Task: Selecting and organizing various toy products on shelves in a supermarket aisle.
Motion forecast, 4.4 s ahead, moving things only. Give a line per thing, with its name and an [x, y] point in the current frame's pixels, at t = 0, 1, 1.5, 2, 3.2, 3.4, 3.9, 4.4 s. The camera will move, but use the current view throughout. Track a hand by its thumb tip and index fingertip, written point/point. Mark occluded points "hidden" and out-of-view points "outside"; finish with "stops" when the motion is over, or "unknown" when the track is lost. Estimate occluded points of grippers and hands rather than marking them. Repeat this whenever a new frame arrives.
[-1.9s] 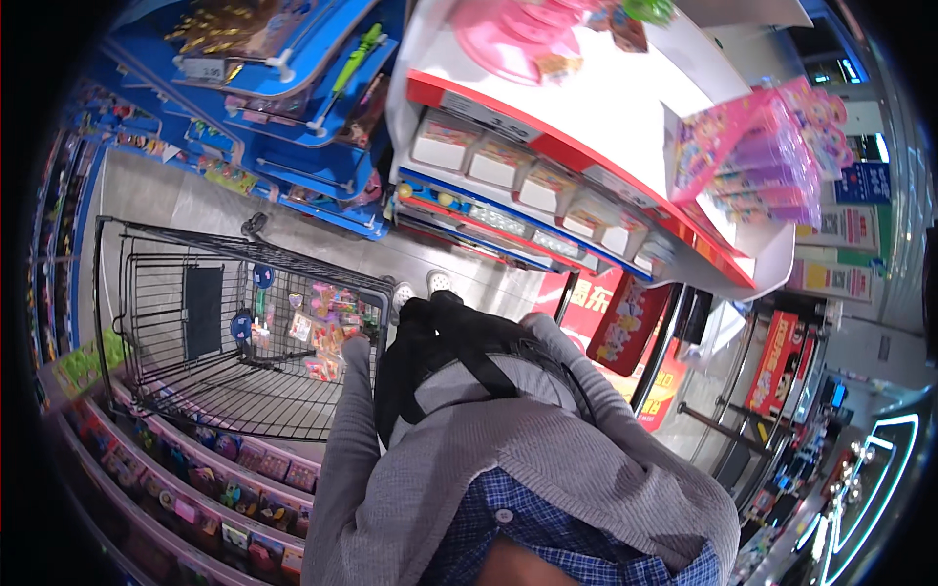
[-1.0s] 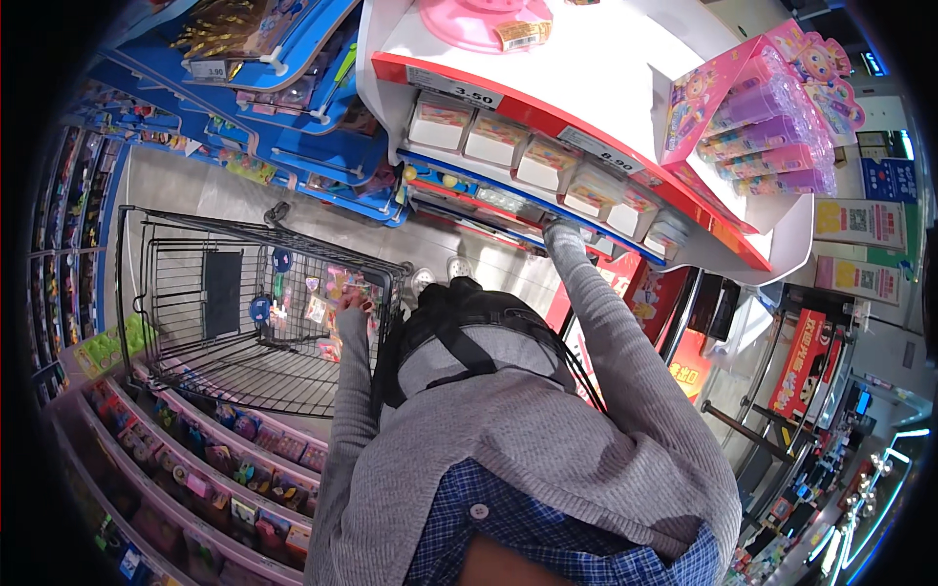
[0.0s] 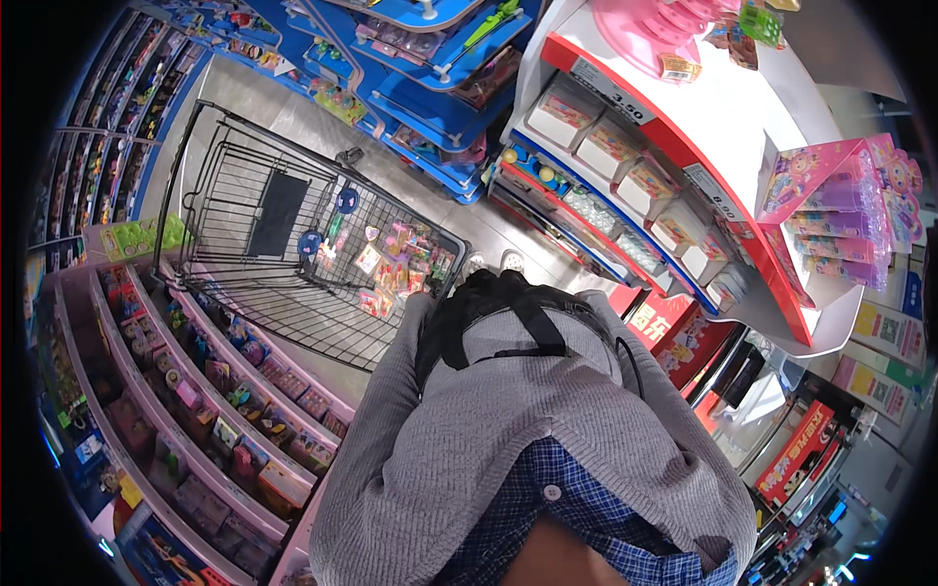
small blue candy tube: hidden hidden hidden hidden [617, 244] [560, 240] [511, 245] [487, 249]
left hand: [438, 299]/[430, 302] [432, 305]/[426, 304] [428, 305]/[424, 305] [434, 306]/[427, 305] [402, 278]/[400, 275] [422, 242]/[419, 239] [506, 245]/[513, 239] [484, 246]/[489, 236]
right hand: [568, 305]/[565, 306] [579, 301]/[577, 300] [627, 251]/[630, 254] [630, 247]/[631, 237] [619, 241]/[620, 242] [569, 229]/[566, 233] [541, 236]/[541, 238] [637, 251]/[641, 248]

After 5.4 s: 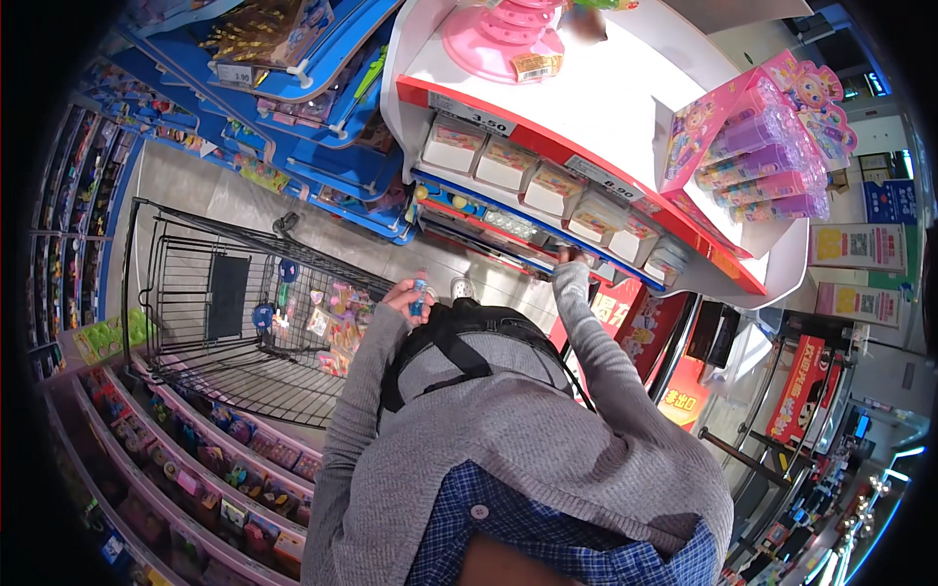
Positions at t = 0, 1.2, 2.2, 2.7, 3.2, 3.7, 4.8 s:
small blue candy tube: [418, 297] [435, 281] [432, 275] [437, 275] [438, 276] [431, 284] [419, 284]
small blue candy tube: [566, 256] [446, 285] [443, 278] [449, 281] [448, 283] [443, 290] [431, 288]
small blue candy tube: hidden hidden [499, 269] [458, 296] [457, 295] [450, 303] [442, 305]
left hand: [413, 292]/[416, 278] [438, 287]/[448, 270] [437, 281]/[443, 268] [444, 289]/[451, 270] [454, 293]/[452, 269] [445, 297]/[447, 280] [437, 301]/[437, 281]
right hand: [563, 245]/[565, 249] [550, 263]/[556, 260] [513, 262]/[510, 263] [458, 279]/[461, 283] [466, 262]/[467, 273] [562, 266]/[564, 263] [585, 263]/[587, 261]

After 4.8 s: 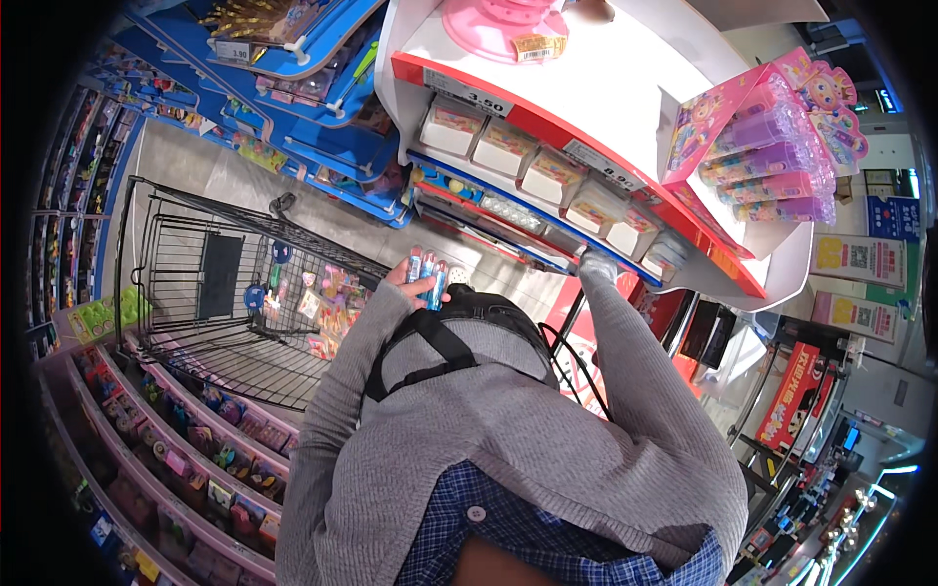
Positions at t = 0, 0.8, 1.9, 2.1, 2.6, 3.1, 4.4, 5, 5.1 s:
small blue candy tube: [415, 265] [416, 264] [378, 302] hidden hidden hidden hidden hidden hidden
small blue candy tube: [427, 270] [429, 266] [384, 302] hidden hidden hidden hidden hidden hidden
small blue candy tube: [437, 287] [439, 284] [389, 302] hidden hidden hidden hidden hidden hidden
small blue candy tube: hidden [452, 295] [438, 314] [442, 322] [447, 311] [442, 302] hidden hidden hidden
left hand: [432, 283]/[433, 263] [434, 280]/[432, 256] [383, 295]/[383, 284] [379, 289]/[383, 278] [373, 288]/[385, 278] [374, 288]/[375, 289] [388, 317]/[387, 328] [369, 324]/[370, 324] [369, 317]/[370, 317]
right hand: [586, 255]/[588, 254] [454, 274]/[455, 274] [444, 291]/[447, 295] [448, 300]/[450, 304] [455, 290]/[456, 293] [450, 283]/[452, 283] [468, 301]/[467, 295] [549, 354]/[552, 355] [550, 355]/[552, 357]

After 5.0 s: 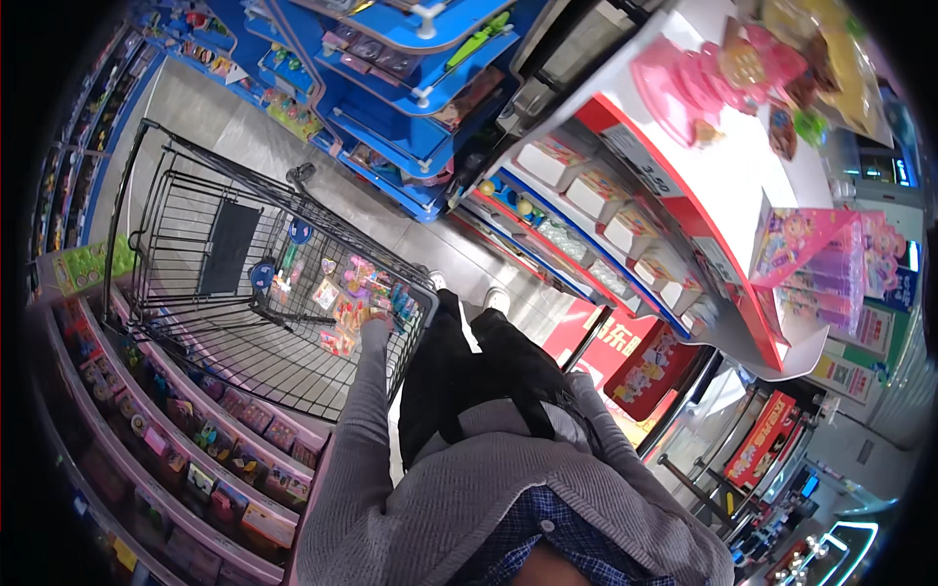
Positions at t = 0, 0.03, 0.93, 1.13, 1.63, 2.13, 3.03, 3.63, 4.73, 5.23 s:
black wire shopping cart: [268, 272] [273, 269] [293, 285] [290, 280] [286, 280] [285, 279] [279, 276] [273, 279] [272, 277] [287, 279]
left hand: [387, 320]/[387, 320] [389, 313]/[390, 314] [404, 311]/[397, 314] [398, 307]/[393, 313] [391, 299]/[383, 306] [390, 292]/[382, 301] [399, 294]/[394, 297] [403, 296]/[398, 298] [399, 295]/[394, 295] [414, 308]/[407, 304]
right hand: [565, 377]/[566, 379] [565, 378]/[566, 380] [605, 359]/[601, 359] [647, 360]/[642, 361] [695, 387]/[692, 395] [696, 387]/[690, 393] [701, 387]/[694, 390] [700, 386]/[695, 391] [700, 387]/[695, 391] [619, 343]/[633, 332]

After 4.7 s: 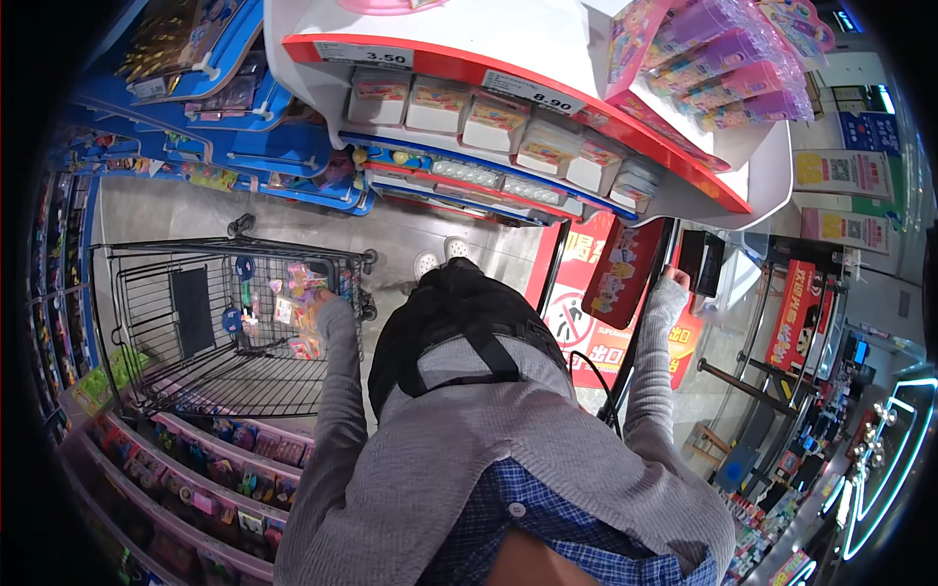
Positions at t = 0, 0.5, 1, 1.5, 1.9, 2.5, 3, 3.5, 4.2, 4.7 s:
small blue candy tube: hidden hidden hidden hidden hidden [550, 214] [495, 252] [497, 267] hidden hidden
small gold candy tube: hidden hidden hidden hidden hidden [543, 210] [493, 237] [490, 245] [316, 314] [350, 293]
left hand: [328, 291]/[327, 293] [341, 296]/[340, 296] [345, 306]/[342, 304] [340, 305]/[341, 306] [340, 306]/[341, 307] [339, 305]/[340, 306] [427, 245]/[426, 234] [500, 254]/[499, 247] [328, 308]/[325, 304] [366, 291]/[362, 289]
right hand: [672, 267]/[670, 274] [560, 251]/[572, 235] [555, 203]/[557, 202] [565, 201]/[567, 198] [568, 200]/[569, 196] [553, 215]/[559, 211] [512, 236]/[504, 226] [504, 237]/[497, 225] [466, 272]/[463, 264] [484, 310]/[482, 302]

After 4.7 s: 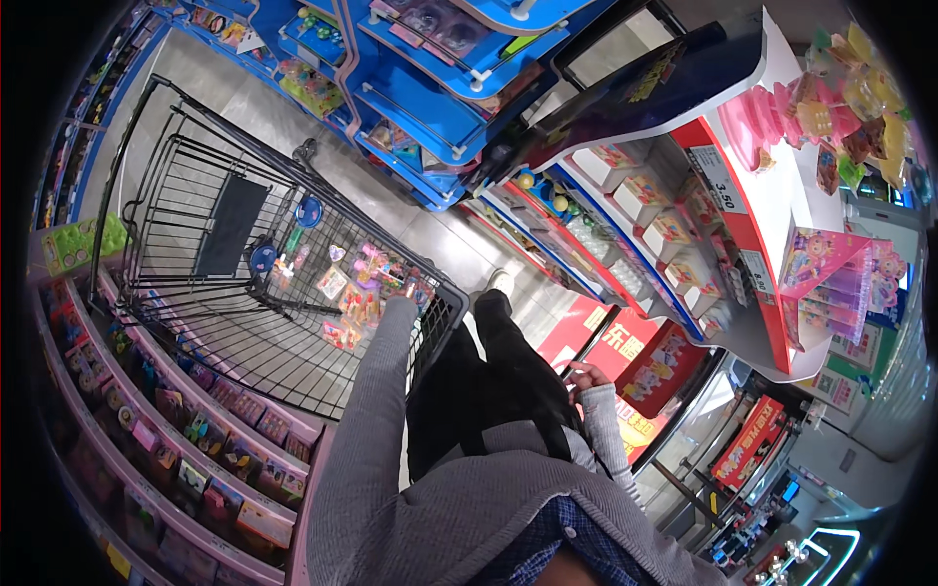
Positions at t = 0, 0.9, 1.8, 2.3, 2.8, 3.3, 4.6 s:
left hand: [415, 291]/[410, 286] [392, 292]/[400, 295] [405, 285]/[411, 279] [399, 283]/[405, 286] [408, 290]/[405, 286] [430, 276]/[435, 282] [448, 262]/[449, 273]
right hand: [576, 374]/[573, 365] [572, 388]/[569, 382] [572, 385]/[570, 378] [570, 381]/[568, 375] [573, 361]/[568, 354] [592, 328]/[586, 316] [591, 309]/[587, 305]

